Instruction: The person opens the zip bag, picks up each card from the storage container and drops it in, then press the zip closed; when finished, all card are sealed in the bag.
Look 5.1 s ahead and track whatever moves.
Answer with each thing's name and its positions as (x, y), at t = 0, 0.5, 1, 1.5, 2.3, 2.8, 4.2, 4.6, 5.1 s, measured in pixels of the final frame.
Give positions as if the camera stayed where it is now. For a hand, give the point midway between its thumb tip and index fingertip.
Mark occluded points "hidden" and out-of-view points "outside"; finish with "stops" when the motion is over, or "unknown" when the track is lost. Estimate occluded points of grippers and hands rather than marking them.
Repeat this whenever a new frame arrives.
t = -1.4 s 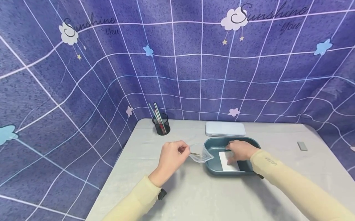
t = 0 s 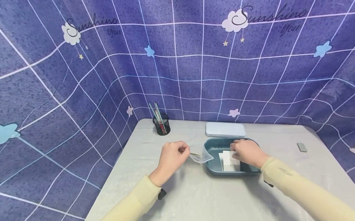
white paper card: (231, 161) (231, 160) (225, 154) (210, 148) (198, 152) (196, 152) hidden hidden hidden
right hand: (230, 154) (231, 158) (229, 151) (219, 148) (203, 153) (195, 153) (200, 150) (213, 147) (224, 157)

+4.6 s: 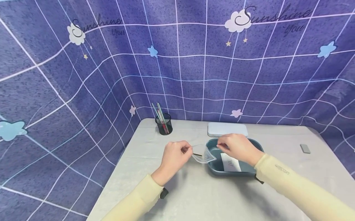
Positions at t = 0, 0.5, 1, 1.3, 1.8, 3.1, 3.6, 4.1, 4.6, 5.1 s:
white paper card: (231, 163) (231, 163) (231, 163) (231, 163) (231, 161) (234, 160) (235, 151) (229, 147) (218, 149) (206, 154)
right hand: (215, 147) (226, 157) (228, 163) (228, 162) (228, 161) (234, 156) (237, 150) (235, 147) (225, 149) (212, 154)

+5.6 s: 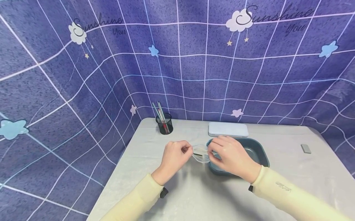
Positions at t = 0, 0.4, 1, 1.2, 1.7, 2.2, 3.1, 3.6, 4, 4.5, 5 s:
right hand: (208, 152) (205, 153) (200, 154) (198, 155) (197, 154) (198, 155) (216, 147) (226, 153) (228, 160) (229, 161) (232, 152)

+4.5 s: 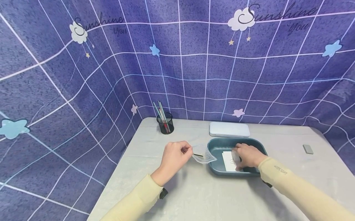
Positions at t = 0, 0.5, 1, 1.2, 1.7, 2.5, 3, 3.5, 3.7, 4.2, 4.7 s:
white paper card: (232, 161) (234, 160) (236, 157) (237, 156) (233, 148) hidden hidden (195, 154) (195, 154) (194, 154) hidden
right hand: (231, 161) (233, 152) (237, 150) (238, 151) (236, 146) (226, 150) (215, 153) (209, 156) (208, 157) (201, 156) (198, 156)

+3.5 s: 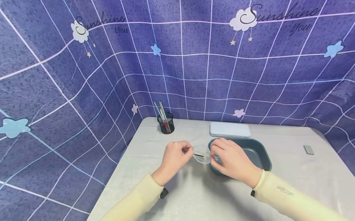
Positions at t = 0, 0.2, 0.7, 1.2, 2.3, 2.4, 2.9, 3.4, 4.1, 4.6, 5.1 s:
right hand: (210, 156) (209, 157) (202, 156) (199, 156) (202, 152) (204, 149) (223, 141) (228, 148) (229, 161) (230, 160) (232, 157)

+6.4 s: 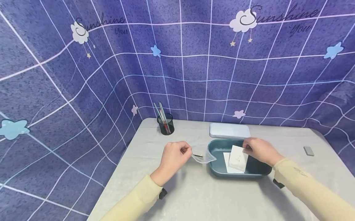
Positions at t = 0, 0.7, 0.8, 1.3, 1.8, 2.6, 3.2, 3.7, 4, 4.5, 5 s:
white paper card: (239, 158) (239, 160) (239, 160) (234, 157) (228, 151) (209, 155) (203, 156) (201, 155) (199, 155) (198, 155) hidden
right hand: (241, 151) (241, 157) (240, 157) (238, 156) (236, 154) (217, 157) (212, 159) (208, 158) (205, 156) (198, 156) (197, 155)

